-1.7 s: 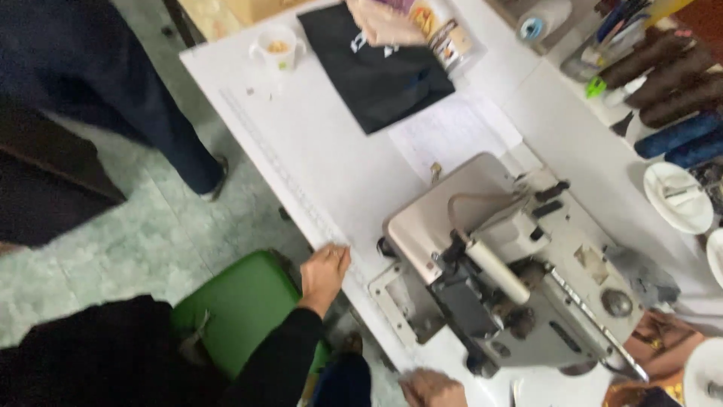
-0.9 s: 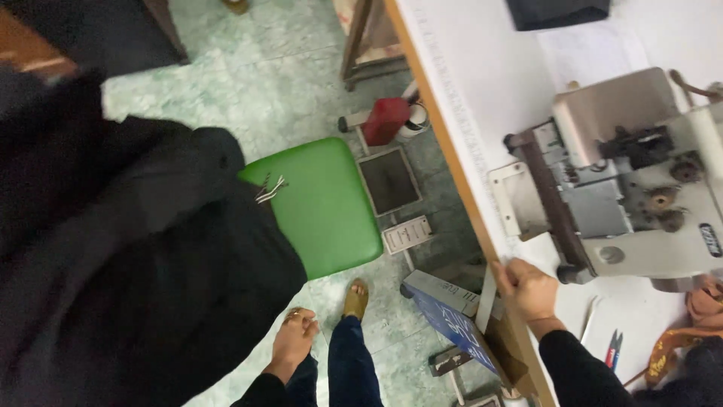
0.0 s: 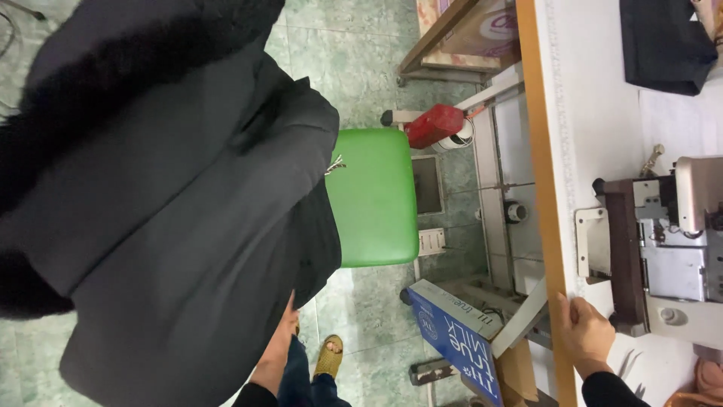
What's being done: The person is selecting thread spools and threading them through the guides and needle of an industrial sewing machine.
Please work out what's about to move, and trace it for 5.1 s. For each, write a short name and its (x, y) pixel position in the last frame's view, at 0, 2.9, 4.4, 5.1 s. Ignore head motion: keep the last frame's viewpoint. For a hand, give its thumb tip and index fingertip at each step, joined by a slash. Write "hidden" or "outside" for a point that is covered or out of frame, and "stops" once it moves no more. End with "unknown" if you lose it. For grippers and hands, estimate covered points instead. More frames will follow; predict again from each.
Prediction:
large black thread cone: (512, 211) (518, 208) (470, 227) (551, 369)
left hand: (261, 340)/(290, 319) (387, 244)/(392, 229) (400, 238)/(394, 228) (493, 382)/(482, 350)
right hand: (563, 298)/(578, 324) (512, 210)/(520, 206) (480, 239)/(482, 240) outside

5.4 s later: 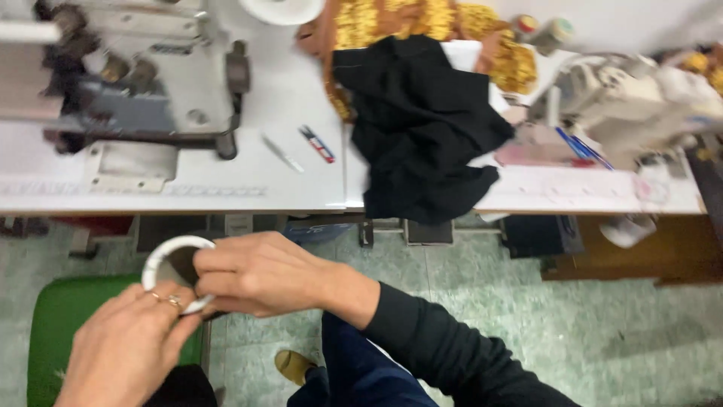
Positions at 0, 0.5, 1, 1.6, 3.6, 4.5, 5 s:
large black thread cone: (184, 275) (239, 144) (242, 69) (292, 93) outside outside outside
left hand: (199, 318)/(182, 315) (129, 178)/(123, 166) (122, 106)/(138, 113) (163, 47)/(168, 53) outside outside outside
right hand: (199, 303)/(212, 292) (449, 107)/(431, 103) (401, 109)/(396, 53) (351, 4)/(346, 30) outside outside outside

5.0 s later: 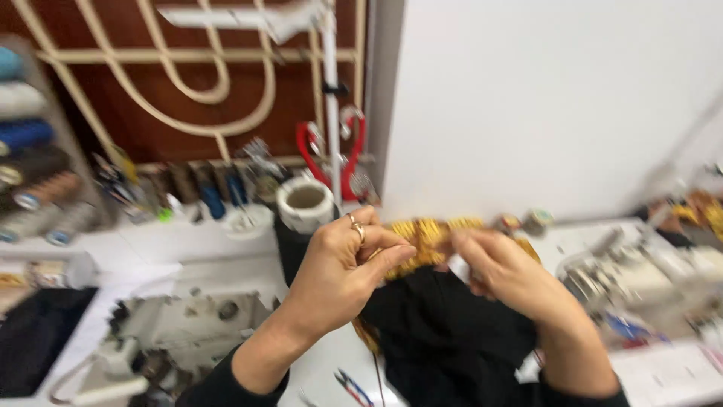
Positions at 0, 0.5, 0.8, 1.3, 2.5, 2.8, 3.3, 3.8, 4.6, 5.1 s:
left hand: (411, 248)/(409, 258) (333, 147)/(330, 167) (337, 117)/(336, 137) (291, 92)/(293, 92) (259, 48)/(261, 47) (253, 67)/(257, 72) (290, 113)/(293, 121) (316, 206)/(319, 159) (271, 313)/(271, 301) (215, 323)/(222, 320)
right hand: (454, 236)/(441, 267) (405, 166)/(403, 164) (335, 134)/(315, 107) (325, 54)/(323, 52) (281, 44)/(280, 38) (297, 50)/(298, 23) (302, 110)/(298, 116) (326, 200)/(324, 189) (270, 270)/(275, 263) (323, 272)/(324, 269)

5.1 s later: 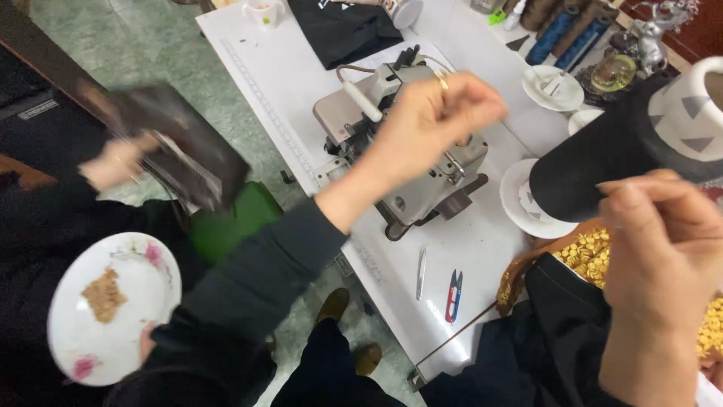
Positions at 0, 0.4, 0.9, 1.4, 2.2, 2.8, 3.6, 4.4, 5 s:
left hand: (499, 109)/(502, 115) (485, 66)/(481, 71) (456, 87)/(459, 90) (464, 124)/(466, 130) (469, 172)/(474, 176) (471, 163)/(474, 170) (477, 154)/(476, 164) (467, 163)/(465, 169) (465, 173)/(468, 173)
right hand: (619, 192)/(625, 191) (508, 224)/(498, 227) (465, 179)/(473, 169) (466, 177)/(466, 177) (487, 169)/(468, 184) (472, 184)/(484, 179) (466, 171)/(484, 157) (490, 168)/(484, 167) (472, 182)/(466, 183)

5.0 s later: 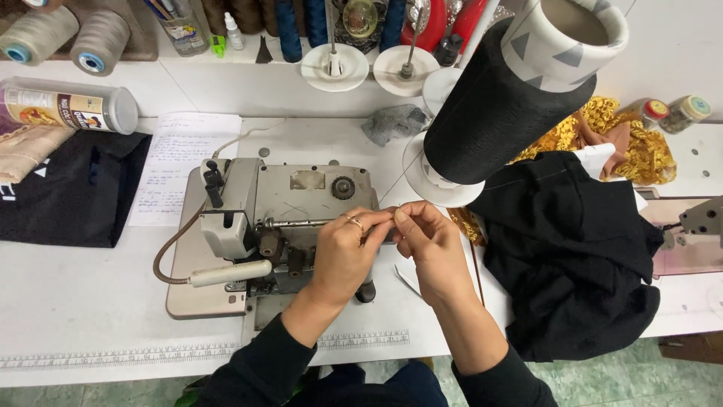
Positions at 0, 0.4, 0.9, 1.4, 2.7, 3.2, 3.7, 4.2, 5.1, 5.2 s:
left hand: (391, 218)/(394, 216) (388, 222)/(392, 221) (384, 215)/(386, 219) (385, 212)/(385, 221) (375, 190)/(377, 197) (364, 204)/(361, 207) (367, 200)/(356, 212) (403, 222)/(399, 214) (366, 190)/(368, 197) (364, 186)/(366, 194)
right hand: (399, 215)/(395, 220) (395, 210)/(395, 211) (391, 222)/(390, 227) (395, 223)/(393, 215) (383, 233)/(378, 229) (386, 229)/(380, 226) (381, 238)/(375, 235) (411, 210)/(412, 223) (421, 292)/(422, 273) (421, 288)/(423, 266)

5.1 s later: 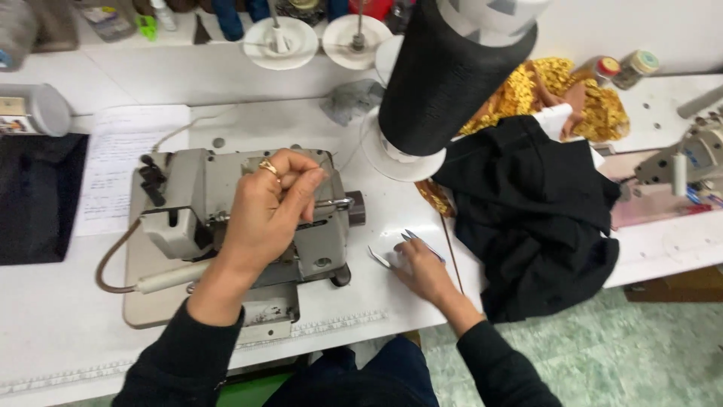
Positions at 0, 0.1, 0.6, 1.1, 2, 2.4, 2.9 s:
red and blue thread snips: (420, 244) (420, 244) (416, 244) (337, 197) (318, 197) stops
left hand: (318, 174)/(322, 181) (316, 170)/(319, 178) (305, 163)/(314, 172) (298, 160)/(311, 167) (293, 155)/(307, 161) stops
right hand: (397, 270)/(396, 251) (396, 267)/(396, 244) (419, 251)/(416, 250) (351, 191)/(329, 205) (326, 193)/(321, 212) stops

